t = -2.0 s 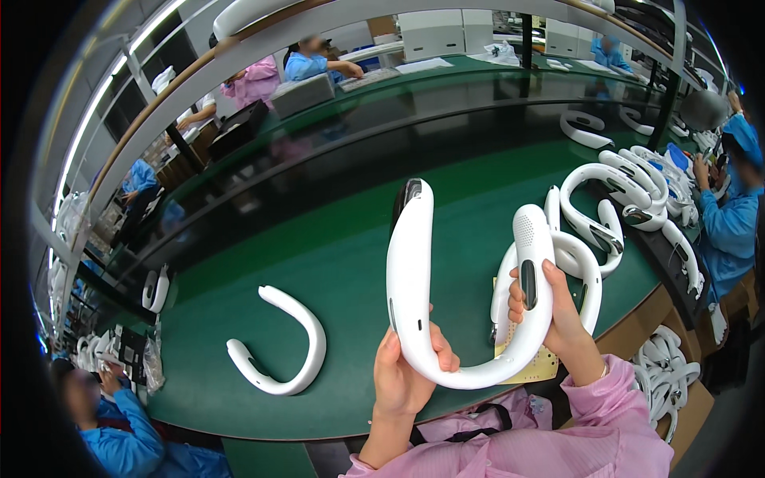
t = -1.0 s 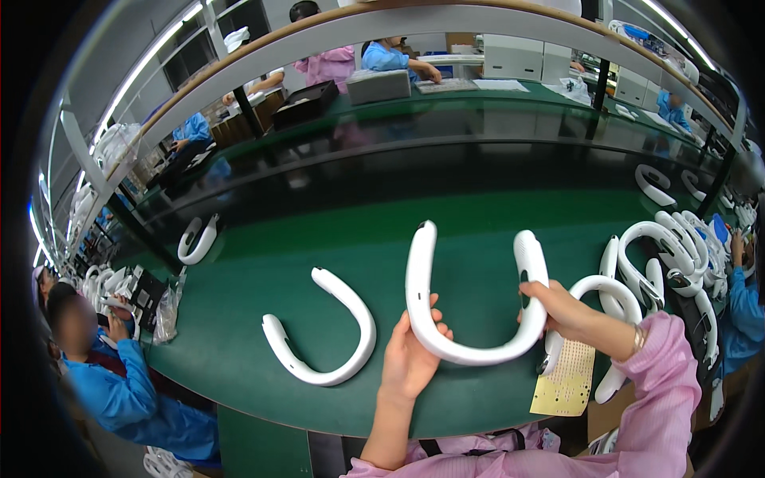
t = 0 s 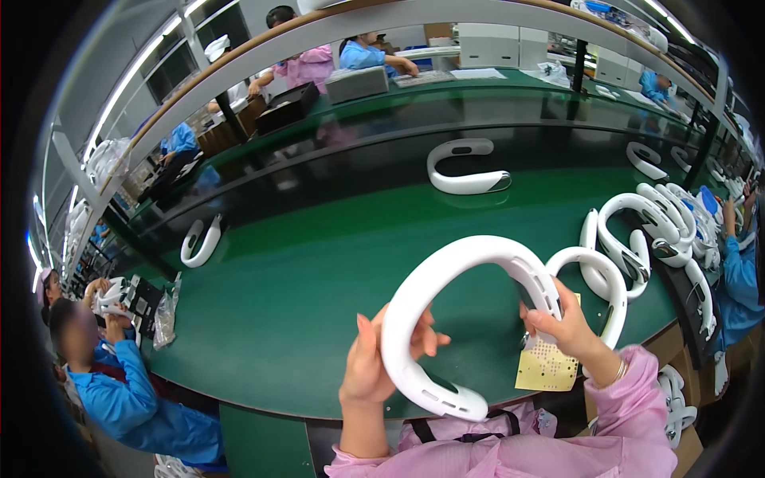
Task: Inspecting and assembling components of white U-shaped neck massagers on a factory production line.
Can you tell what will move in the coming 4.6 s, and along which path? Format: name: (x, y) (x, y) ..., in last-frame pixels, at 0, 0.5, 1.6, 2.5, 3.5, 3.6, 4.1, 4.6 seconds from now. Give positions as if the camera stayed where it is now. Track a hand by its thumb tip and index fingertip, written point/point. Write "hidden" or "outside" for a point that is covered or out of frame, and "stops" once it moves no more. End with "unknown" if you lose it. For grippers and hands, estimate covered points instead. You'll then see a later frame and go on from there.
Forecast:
white U-shaped neck massager: (460, 253) (500, 246) (496, 243) (447, 241) (545, 294) (547, 294) (509, 363) (460, 180)
left hand: (358, 317)/(426, 297) (414, 333)/(453, 306) (472, 310)/(500, 298) (427, 298)/(427, 276) (430, 333)/(449, 314) (449, 354)/(449, 323) (390, 271)/(435, 294) (318, 241)/(307, 231)
right hand: (527, 318)/(522, 286) (550, 332)/(544, 317) (518, 317)/(505, 315) (474, 389)/(464, 353) (554, 299)/(567, 268) (556, 304)/(569, 270) (549, 251)/(535, 260) (508, 163)/(498, 179)

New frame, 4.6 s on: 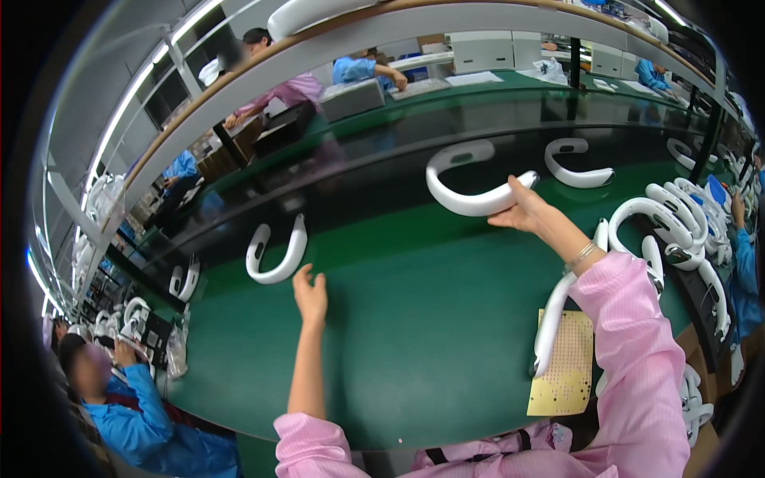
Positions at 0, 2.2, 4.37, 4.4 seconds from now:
white U-shaped neck massager: (457, 203) (614, 178) stops
white U-shaped neck massager: (271, 276) (518, 290) (530, 378) (516, 391)
left hand: (319, 275)/(307, 265) (479, 354)/(510, 336) (447, 391)/(436, 342) (437, 378)/(433, 337)
right hand: (505, 179)/(497, 196) (541, 343)/(529, 325) (597, 323)/(592, 292) (598, 310)/(584, 289)

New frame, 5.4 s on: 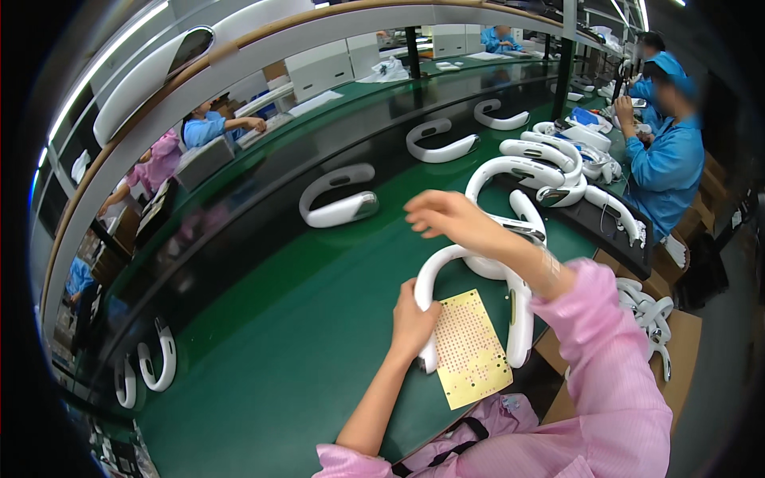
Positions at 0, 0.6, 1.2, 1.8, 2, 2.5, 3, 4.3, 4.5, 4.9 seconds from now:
white U-shaped neck massager: (452, 253) (328, 309) (332, 298) (341, 291) (347, 290) (359, 298) (337, 347) (380, 407) (365, 393) (258, 329)
left hand: (436, 304)/(416, 283) (334, 386)/(336, 344) (295, 406)/(315, 362) (313, 395)/(339, 358) (319, 397)/(346, 364) (322, 425)/(304, 367) (346, 354)/(357, 330) (270, 345)/(314, 345) (266, 337)/(304, 335) (289, 343)/(281, 332)
right hand: (420, 215)/(410, 210) (409, 423)/(394, 363) (437, 343)/(411, 333) (430, 330)/(404, 332) (430, 331)/(405, 331) (452, 341)/(434, 311) (440, 429)/(396, 351) (396, 291)/(398, 293) (380, 291)/(384, 283) (403, 256)/(353, 316)

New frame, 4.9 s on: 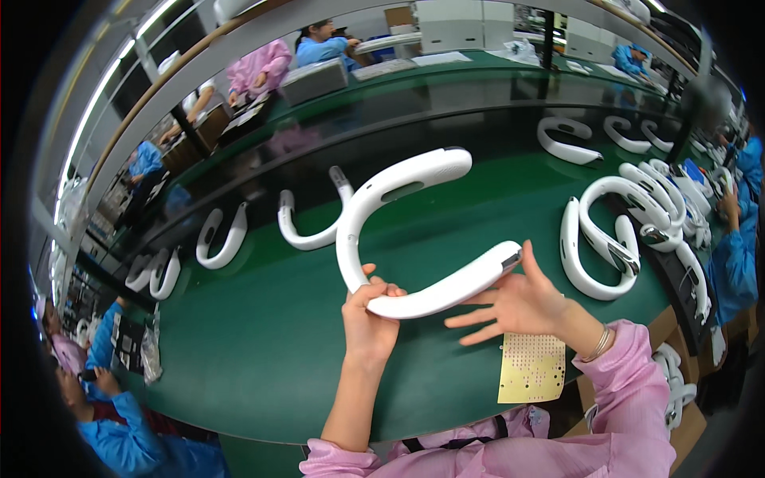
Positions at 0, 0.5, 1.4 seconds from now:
white U-shaped neck massager: (350, 257) (382, 224) (463, 149)
white U-shaped neck massager: (311, 243) (311, 243) (356, 211)
left hand: (377, 282)/(369, 267) (392, 261)/(389, 249) (342, 228)/(341, 224)
right hand: (529, 235)/(454, 276) (485, 337)/(464, 312) (467, 223)/(468, 158)

